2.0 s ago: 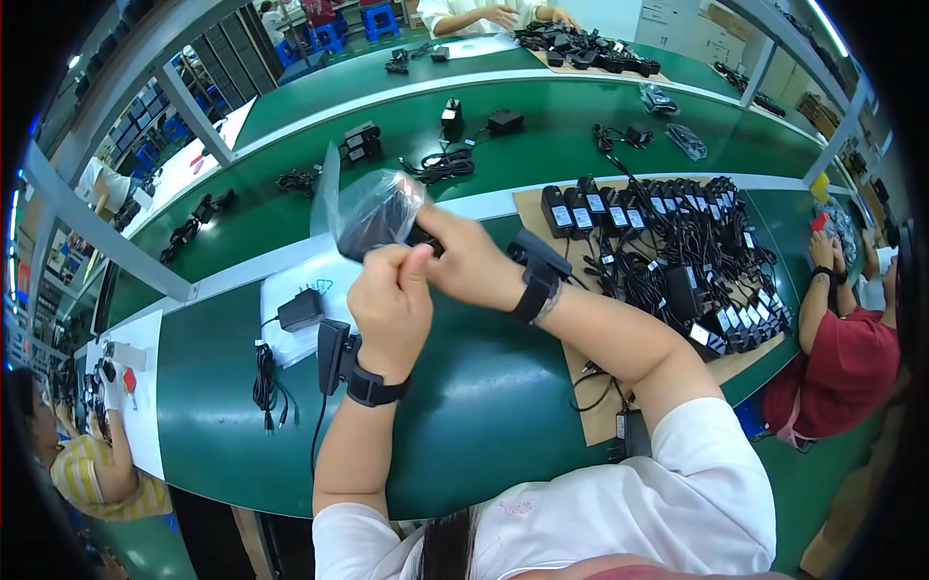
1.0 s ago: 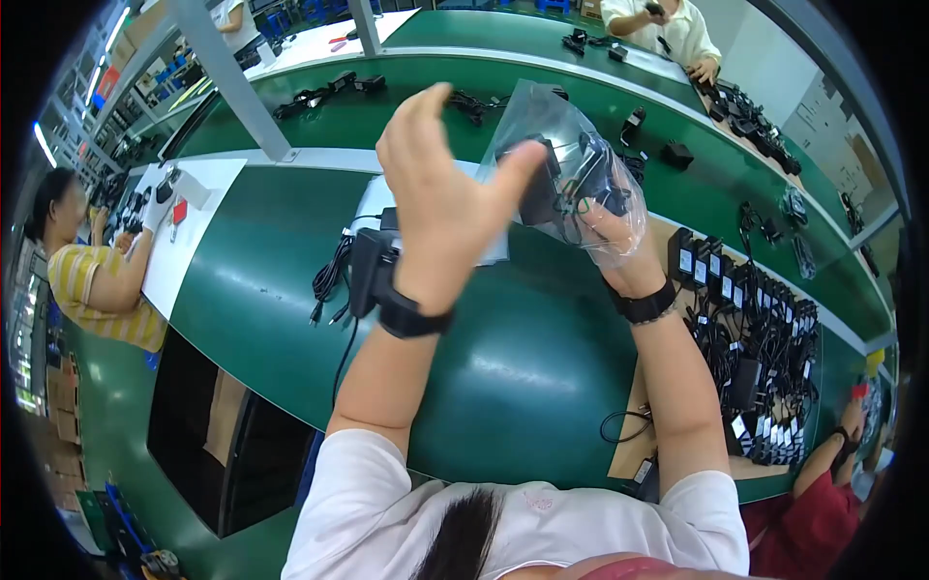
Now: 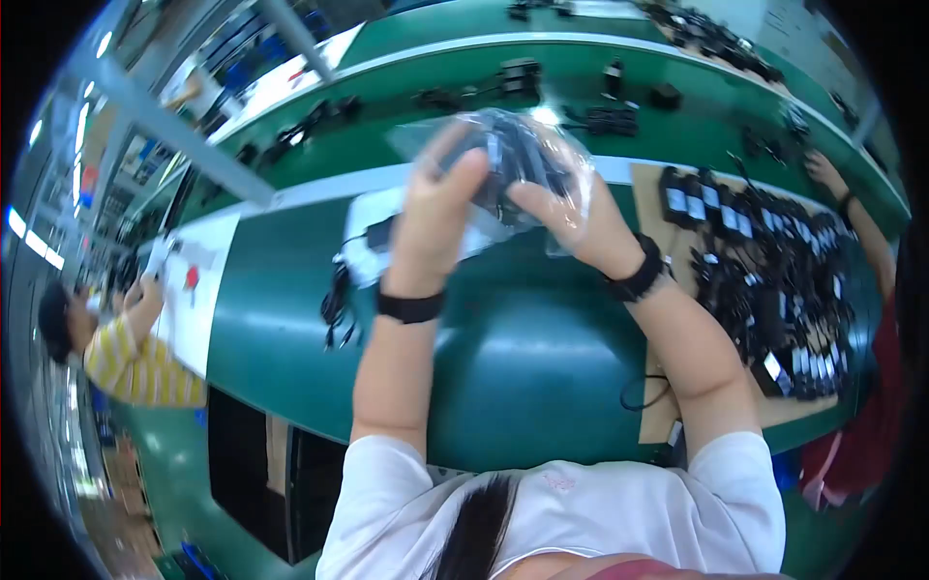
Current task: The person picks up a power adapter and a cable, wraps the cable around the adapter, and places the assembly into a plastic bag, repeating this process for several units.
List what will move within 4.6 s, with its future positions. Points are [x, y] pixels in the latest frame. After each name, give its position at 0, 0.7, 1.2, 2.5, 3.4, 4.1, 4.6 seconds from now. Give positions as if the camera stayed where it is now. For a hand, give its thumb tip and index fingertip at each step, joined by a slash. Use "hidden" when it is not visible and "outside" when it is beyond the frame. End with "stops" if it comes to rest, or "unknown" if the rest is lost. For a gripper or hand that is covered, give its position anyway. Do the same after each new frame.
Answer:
black power adapter in a clear bag: [505, 167] [456, 170] [489, 182] [590, 221] [581, 157] hidden hidden
black power adapter with cable: hidden [552, 89] [552, 89] [552, 89] [552, 89] [554, 68] [556, 53]
left hand: [484, 155]/[484, 125] [439, 154]/[441, 143] [487, 175]/[493, 154] [567, 218]/[559, 215] [480, 172]/[462, 161] [176, 293]/[199, 220] [398, 158]/[428, 137]
right hand: [516, 194]/[516, 121] [538, 194]/[511, 136] [618, 121]/[612, 115] [603, 181]/[575, 184] [590, 159]/[585, 156] [544, 77]/[557, 73] [592, 53]/[620, 71]

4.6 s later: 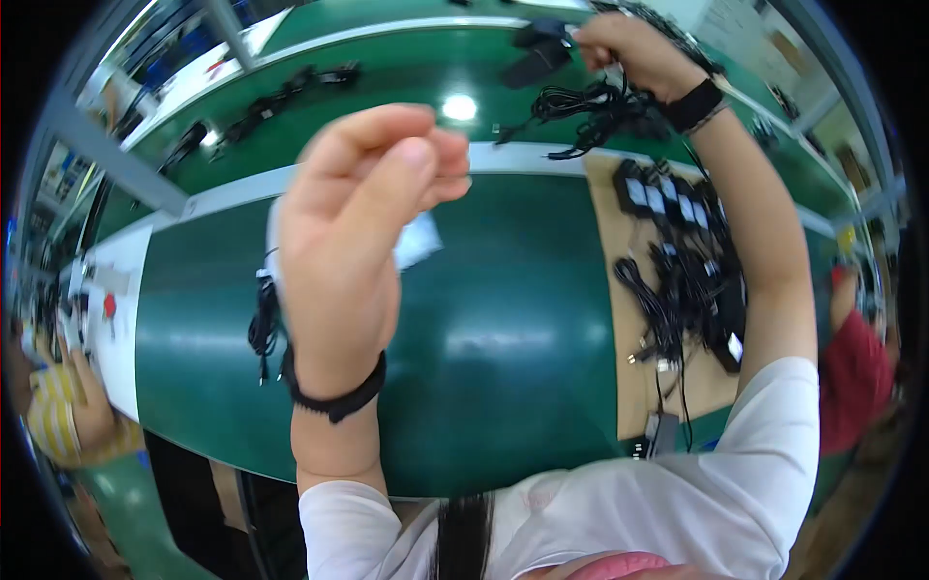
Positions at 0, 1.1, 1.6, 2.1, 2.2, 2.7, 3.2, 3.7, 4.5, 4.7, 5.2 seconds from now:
black power adapter with cable: [534, 65] [697, 176] [724, 204] [719, 145] [711, 125] [735, 281] [705, 362] [706, 356] [702, 343] [706, 339] [712, 354]
black power adapter with cable: [543, 33] [732, 291] [776, 286] [757, 228] [745, 198] [758, 270] [733, 364] [730, 372] [730, 350] stops
left hand: [371, 150]/[405, 121] [796, 240]/[765, 166] [754, 192]/[749, 198] [770, 155]/[755, 150] [762, 131]/[746, 124] [744, 297]/[761, 262] [705, 395]/[741, 358] [711, 378]/[735, 340] [711, 380]/[724, 326] [710, 370]/[726, 328] [717, 384]/[744, 339]
right hand: [572, 38]/[600, 60] [734, 307]/[735, 296] [806, 195]/[830, 182] [779, 120]/[800, 113] [765, 101]/[775, 96] [761, 276]/[757, 242] [720, 391]/[725, 346] [721, 385]/[739, 359] [724, 372]/[751, 344] [729, 363]/[757, 345] [758, 347]/[780, 319]

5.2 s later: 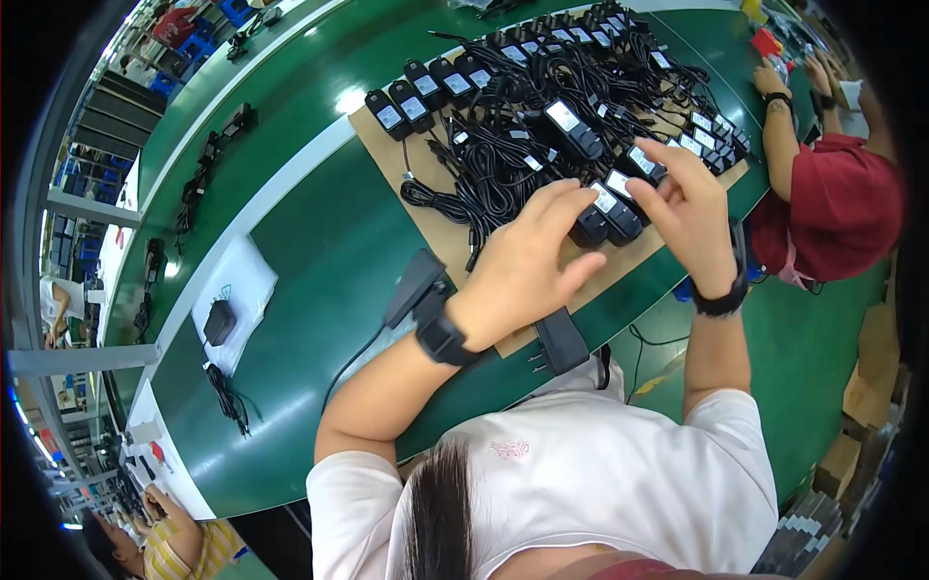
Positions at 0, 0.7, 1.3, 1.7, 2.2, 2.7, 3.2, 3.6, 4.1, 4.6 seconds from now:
black power adapter with cable: [572, 129] [593, 56] [530, 177] [572, 197] [572, 195] [578, 202] stops
black power adapter with cable: [560, 339] [560, 339] [560, 339] [560, 337] [531, 244] [523, 240] [544, 240] [540, 247] stops
left hand: [589, 259]/[588, 189] [348, 297]/[329, 276] [375, 298]/[359, 275] [551, 376]/[578, 326] [532, 290]/[543, 247] [532, 295]/[552, 269] [522, 270]/[516, 234] [503, 316]/[439, 221] [517, 305]/[454, 205] [523, 291]/[473, 191]
right hand: [636, 184]/[645, 133] [608, 57]/[611, 30] [552, 195]/[542, 148] [564, 241]/[551, 208] [596, 215]/[591, 198] [586, 239]/[582, 218] [614, 221]/[615, 192] [746, 178]/[761, 166] [735, 145]/[737, 137] [731, 150]/[727, 149]

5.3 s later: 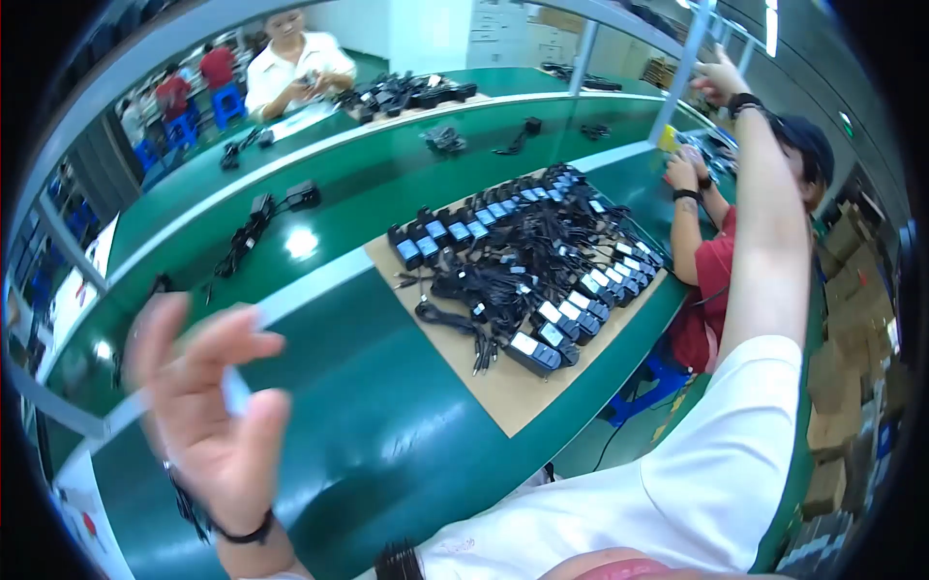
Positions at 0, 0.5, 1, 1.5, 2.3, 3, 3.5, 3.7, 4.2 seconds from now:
black power adapter with bundled cable: [302, 194] [302, 194] [302, 194] [302, 194] [302, 194] [302, 194] [329, 166] [263, 133] [128, 247]
black power adapter with bundled cable: [261, 207] [261, 207] [261, 207] [275, 191] [274, 193] [241, 205] [241, 205] [243, 202] [105, 367]
right hand: [696, 59]/[715, 47] outside [270, 198]/[269, 170] [260, 227]/[271, 219] [292, 222]/[291, 212] [238, 376]/[217, 358] [315, 162]/[328, 157] [261, 115]/[265, 118] [146, 229]/[160, 223]

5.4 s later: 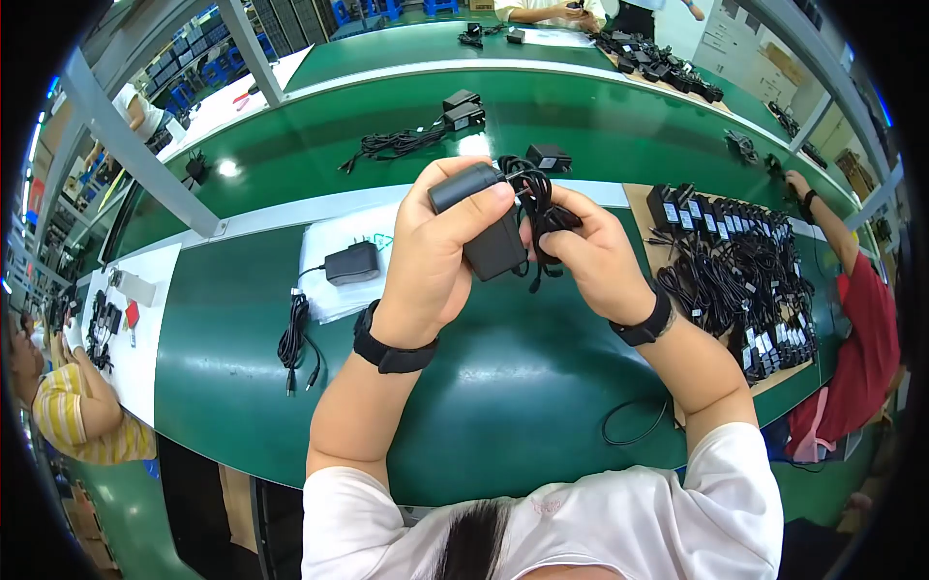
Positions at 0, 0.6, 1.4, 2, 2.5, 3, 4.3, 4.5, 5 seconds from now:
black power adapter with bundled cable: [479, 217] [465, 224] [455, 234] [488, 203] [731, 95] [736, 112] [445, 178] [450, 177] [424, 229]
clear plastic bag: hidden hidden hidden hidden [399, 244] [399, 199] [418, 221] [432, 231] [401, 236]
left hand: [506, 186]/[487, 165] [500, 200]/[473, 172] [502, 243]/[438, 186] [451, 172]/[418, 145] [418, 237]/[409, 243] [386, 211]/[367, 203] [464, 247]/[431, 259] [429, 229]/[417, 249] [414, 209]/[411, 214]
right hand: [548, 240]/[523, 189] [540, 246]/[518, 172] [529, 196]/[492, 187] [462, 246]/[469, 141] [714, 146]/[763, 116] [782, 139]/[788, 110] [471, 171]/[452, 178] [472, 176]/[468, 165] [441, 244]/[430, 203]

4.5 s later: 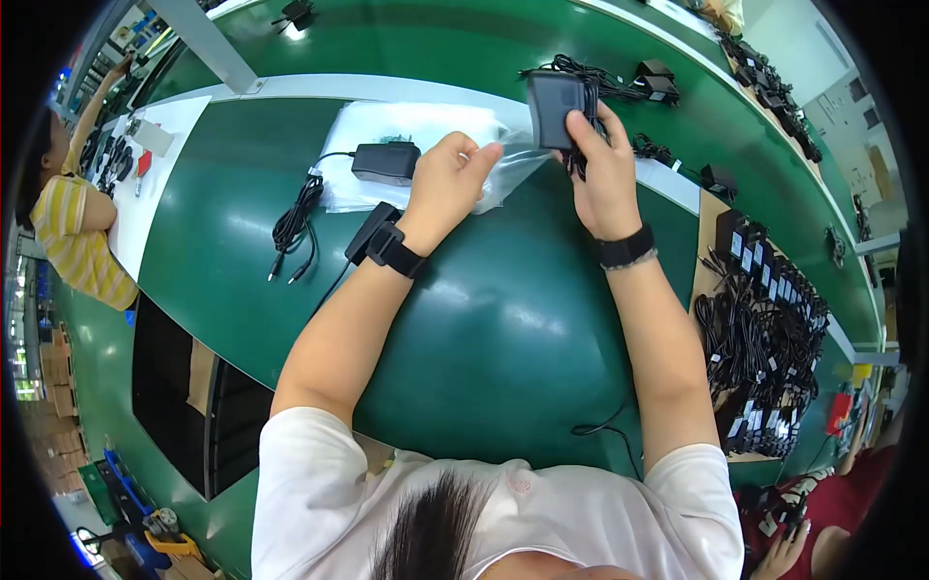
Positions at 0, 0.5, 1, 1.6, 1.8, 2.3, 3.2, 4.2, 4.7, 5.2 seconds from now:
black power adapter with bundled cable: [559, 110] [505, 163] [597, 80] [591, 74] [613, 55] [483, 101] [448, 67] [388, 71] [395, 75] [503, 108]
clear plastic bag: [501, 157] [466, 152] [547, 29] [559, 22] [598, 17] [470, 103] [474, 87] [447, 51] [484, 25] [535, 50]
left hand: [499, 154]/[477, 170] [494, 126]/[487, 131] [608, 150]/[609, 139] [682, 188]/[680, 177] [663, 180]/[652, 138] [440, 62]/[468, 54] [490, 87]/[494, 51] [437, 70]/[443, 42] [446, 79]/[430, 26] [521, 105]/[474, 37]
right hand: [573, 117]/[569, 103] [509, 177]/[514, 126] [615, 97]/[605, 69] [623, 91]/[591, 46] [631, 91]/[622, 27] [482, 154]/[496, 51] [505, 103]/[493, 29] [572, 56]/[553, 63] [612, 50]/[484, 19] [594, 70]/[578, 67]

